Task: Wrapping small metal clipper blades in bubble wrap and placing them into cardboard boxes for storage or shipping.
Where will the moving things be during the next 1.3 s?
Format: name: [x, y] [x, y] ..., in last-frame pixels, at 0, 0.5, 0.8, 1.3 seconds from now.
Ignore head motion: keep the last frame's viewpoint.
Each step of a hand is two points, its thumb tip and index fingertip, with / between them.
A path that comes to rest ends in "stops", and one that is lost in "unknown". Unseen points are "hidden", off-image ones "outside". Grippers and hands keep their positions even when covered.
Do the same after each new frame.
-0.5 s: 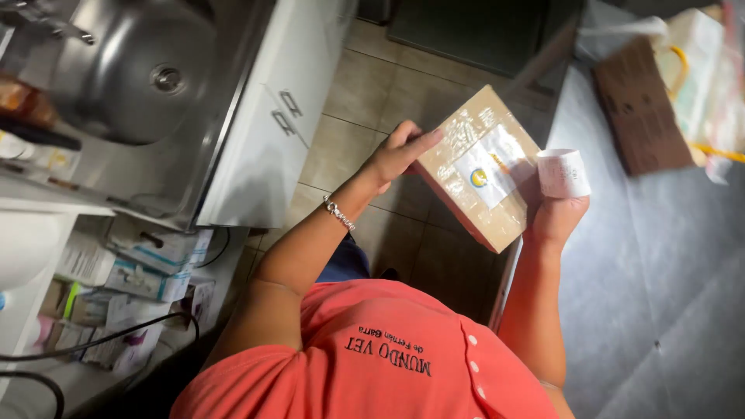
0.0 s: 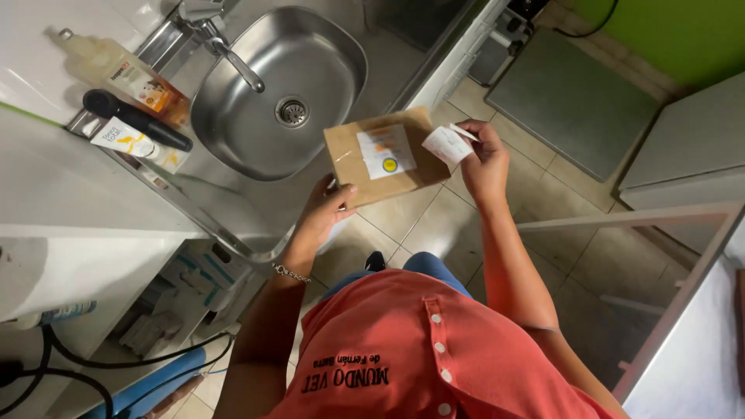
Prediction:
brown cardboard box with white label: [385, 156] [384, 106] [369, 95] [379, 87]
white printed paper slip: [448, 144] [474, 29] [390, 102] [376, 90]
left hand: [362, 182]/[337, 170] [354, 128]/[329, 133] [353, 122]/[322, 134] [335, 156]/[325, 163]
right hand: [464, 144]/[462, 129] [484, 58]/[460, 44] [376, 125]/[376, 118] [358, 138]/[357, 109]

